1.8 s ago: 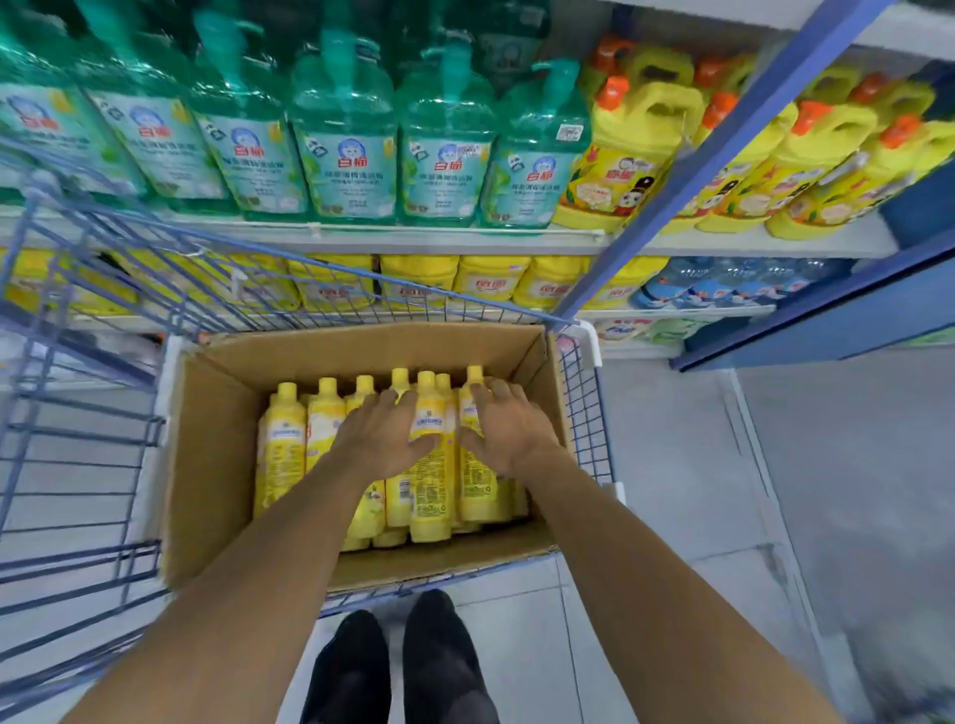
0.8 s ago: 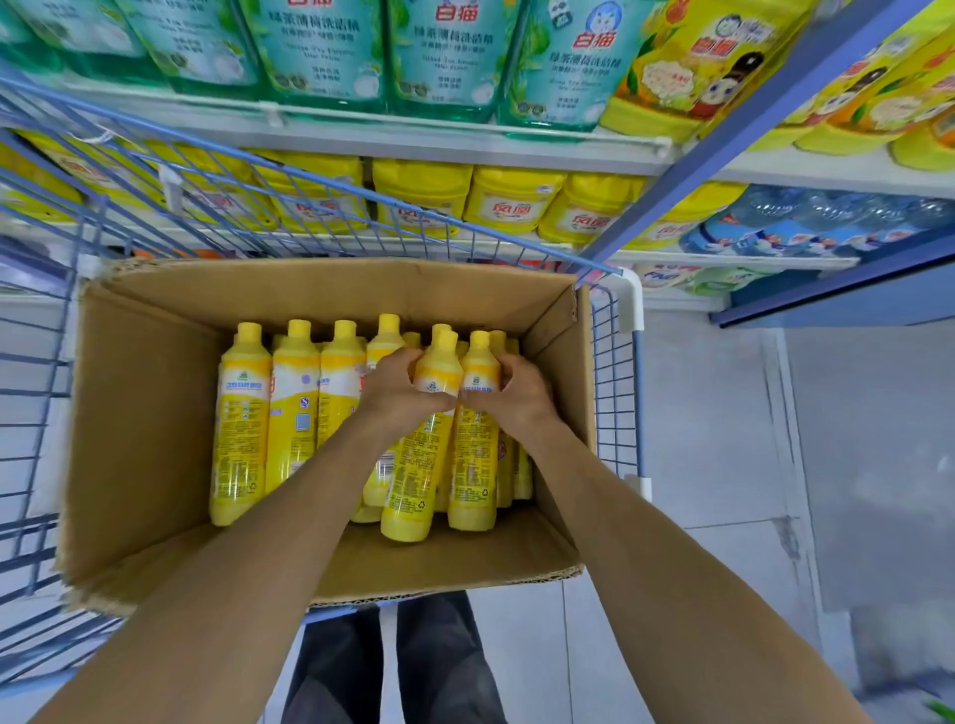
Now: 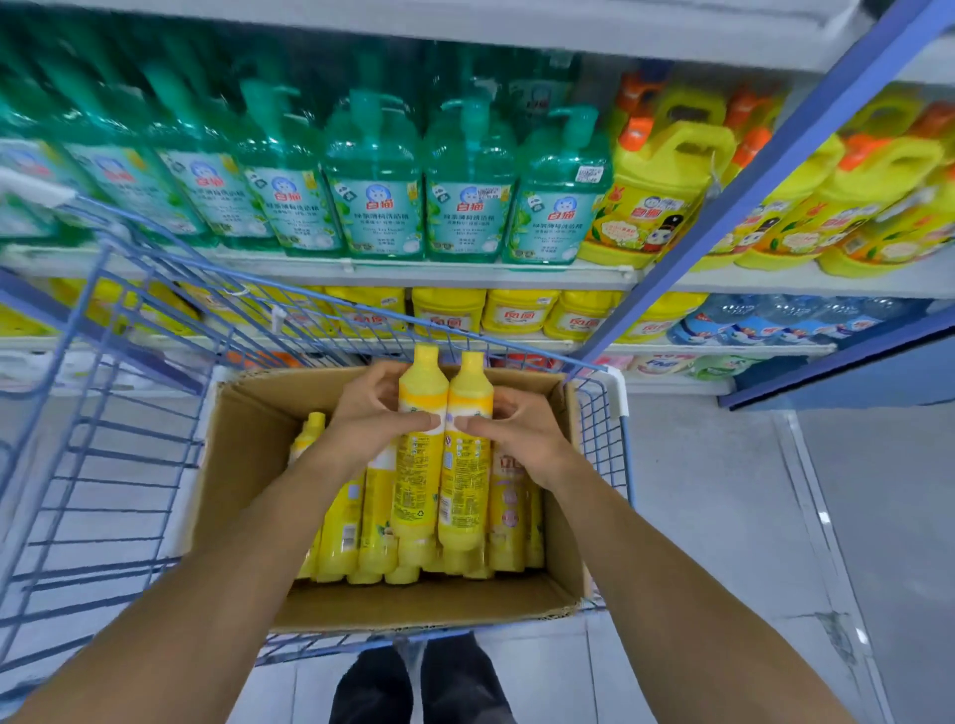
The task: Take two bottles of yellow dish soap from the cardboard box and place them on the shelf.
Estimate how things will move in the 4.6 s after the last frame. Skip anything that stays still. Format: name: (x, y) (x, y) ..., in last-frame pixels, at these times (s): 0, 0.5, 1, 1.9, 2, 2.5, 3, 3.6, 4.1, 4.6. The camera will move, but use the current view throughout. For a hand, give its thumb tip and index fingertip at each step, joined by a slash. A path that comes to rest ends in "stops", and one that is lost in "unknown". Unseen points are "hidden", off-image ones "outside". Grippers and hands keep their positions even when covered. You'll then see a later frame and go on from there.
yellow dish soap bottle: (419, 445) (250, 106) hidden outside outside outside outside outside outside outside
yellow dish soap bottle: (466, 452) (386, 131) hidden outside outside outside outside outside outside outside
left hand: (437, 424)/(417, 376) (294, 57)/outside unknown
right hand: (458, 428)/(465, 405) (375, 76)/outside unknown

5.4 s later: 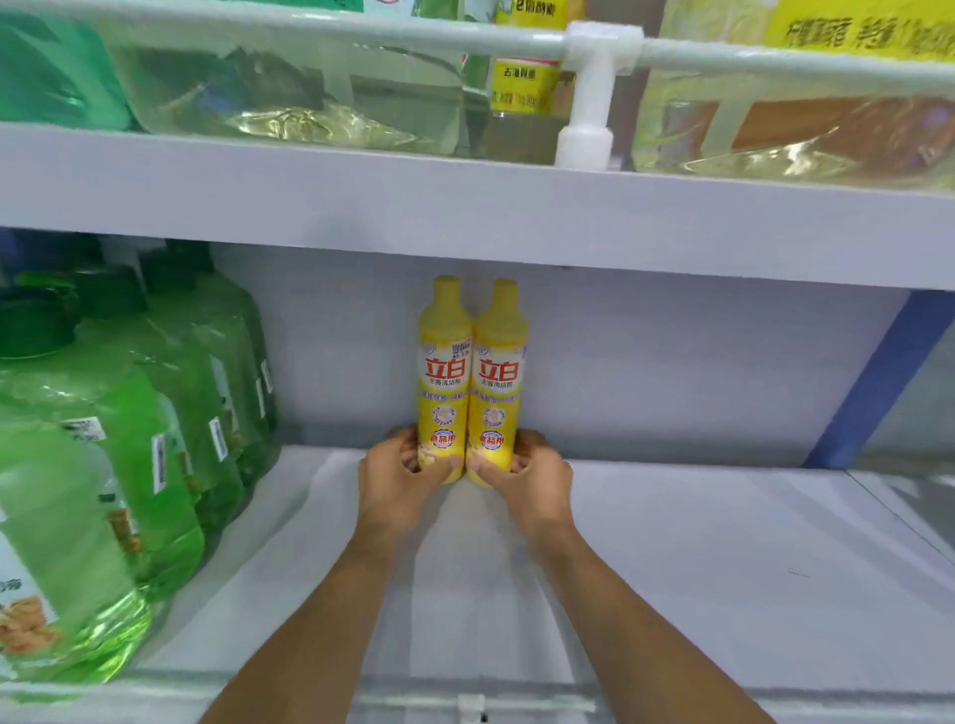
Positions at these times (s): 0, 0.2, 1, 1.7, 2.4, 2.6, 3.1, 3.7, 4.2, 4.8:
yellow dish soap bottle: (445, 381) (444, 377) (443, 377) (444, 336) stops
yellow dish soap bottle: (497, 384) (496, 380) (496, 379) (493, 339) stops
left hand: (457, 467)/(444, 441) (457, 461)/(443, 434) (462, 461)/(441, 433) (436, 654)/(394, 557) outside outside outside outside outside outside
right hand: (468, 462)/(494, 444) (468, 457)/(490, 437) (469, 455)/(490, 435) (513, 640)/(549, 530) outside outside outside outside outside outside

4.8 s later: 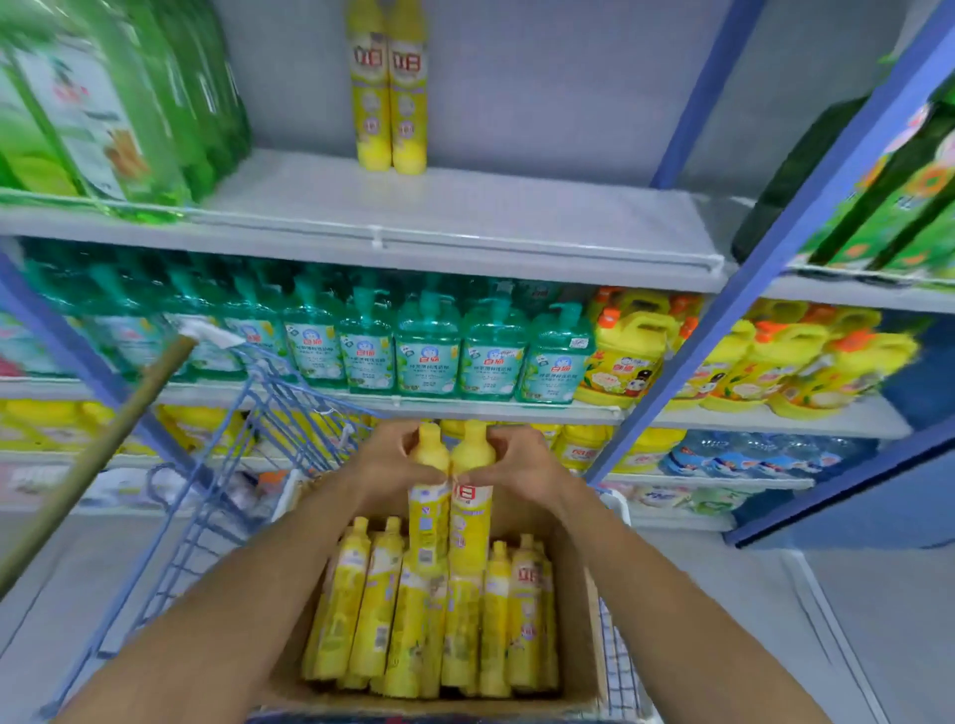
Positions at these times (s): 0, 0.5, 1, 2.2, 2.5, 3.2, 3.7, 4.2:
yellow dish soap bottle: (428, 500) (377, 185) (294, 68) (326, 97) (330, 104) (342, 115) (349, 106) (360, 84)
yellow dish soap bottle: (472, 499) (442, 187) (357, 76) (375, 102) (380, 108) (398, 131) (400, 122) (407, 99)
left hand: (444, 488)/(438, 452) (390, 149)/(388, 107) (321, 52)/(319, 2) (365, 120)/(335, 86) (344, 152)/(343, 110) (360, 205)/(340, 171) (373, 187)/(346, 169) (382, 166)/(363, 152)
right hand: (459, 488)/(475, 467) (438, 154)/(441, 109) (360, 56)/(371, 19) (367, 70)/(386, 56) (366, 103)/(399, 78) (375, 204)/(403, 190) (374, 186)/(404, 181) (384, 167)/(410, 160)

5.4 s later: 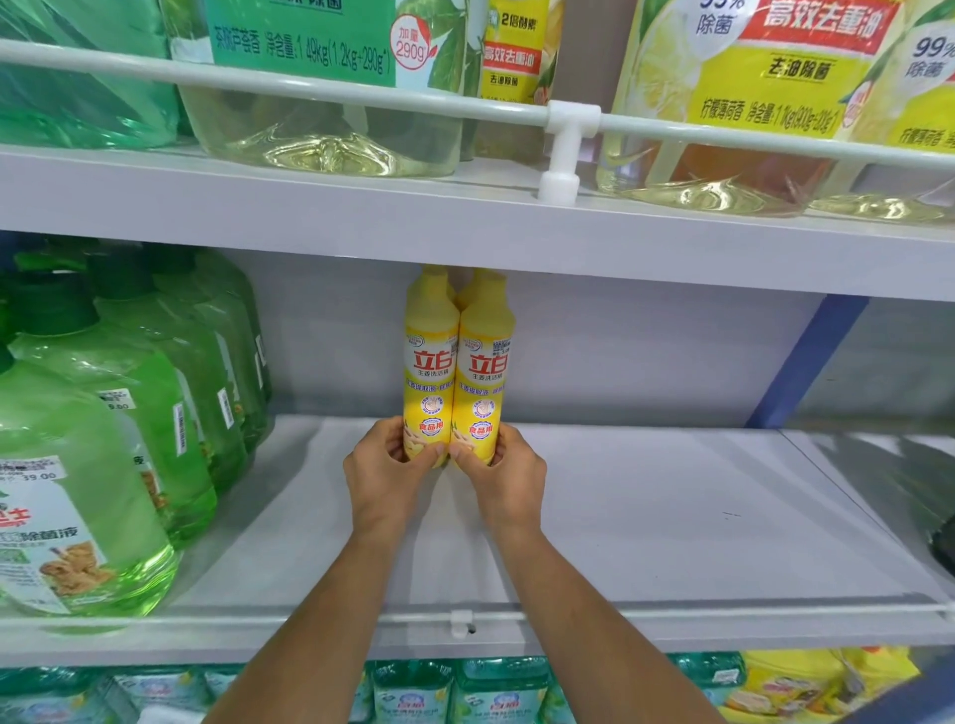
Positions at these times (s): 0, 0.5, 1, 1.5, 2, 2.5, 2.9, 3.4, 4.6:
yellow dish soap bottle: (430, 366) (430, 363) (431, 332) stops
yellow dish soap bottle: (482, 370) (480, 366) (483, 338) stops
left hand: (449, 446)/(418, 423) (448, 446)/(418, 423) (427, 508)/(398, 470) outside/(379, 628) outside outside outside outside outside
right hand: (447, 443)/(474, 432) (446, 441)/(472, 431) (478, 469)/(511, 431) outside/(495, 618) outside outside outside outside outside

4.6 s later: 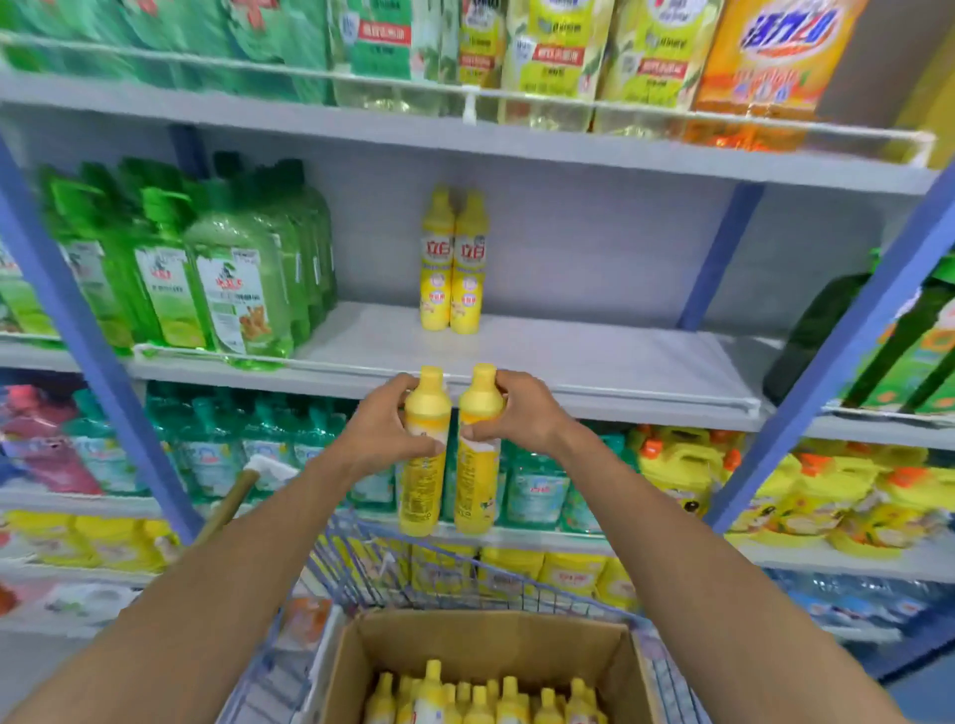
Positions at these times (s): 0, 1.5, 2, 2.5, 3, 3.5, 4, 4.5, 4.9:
yellow dish soap bottle: (424, 452) (417, 288) (414, 286) (414, 287) (418, 287) (419, 287) (429, 278) (433, 271) (433, 271)
yellow dish soap bottle: (477, 451) (457, 295) (454, 290) (452, 289) (456, 290) (460, 292) (467, 284) stops
left hand: (437, 455)/(425, 401) (432, 334)/(423, 300) (430, 339)/(431, 297) (438, 335)/(414, 307) (440, 336)/(414, 315) (432, 346)/(415, 325) (443, 328)/(414, 317) stops
right hand: (464, 436)/(481, 407) (448, 315)/(466, 295) (442, 314)/(458, 290) (432, 312)/(469, 295) (437, 319)/(465, 297) (438, 346)/(459, 328) (442, 332)/(470, 321) (447, 329)/(469, 321) (447, 325)/(467, 321)

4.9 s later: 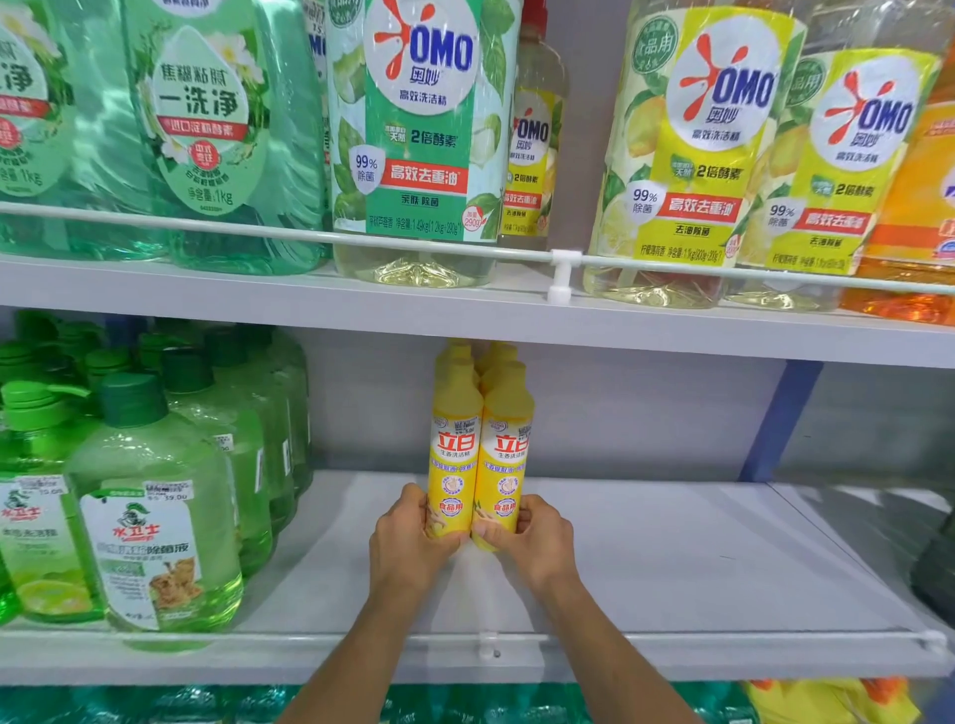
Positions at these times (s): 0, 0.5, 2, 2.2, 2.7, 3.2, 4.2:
left hand: (474, 524)/(436, 511) (473, 525)/(441, 503) (462, 581)/(434, 528) (478, 689)/(432, 595) outside outside outside
right hand: (473, 525)/(497, 510) (471, 517)/(489, 504) (506, 569)/(535, 518) (539, 687)/(561, 581) outside outside outside

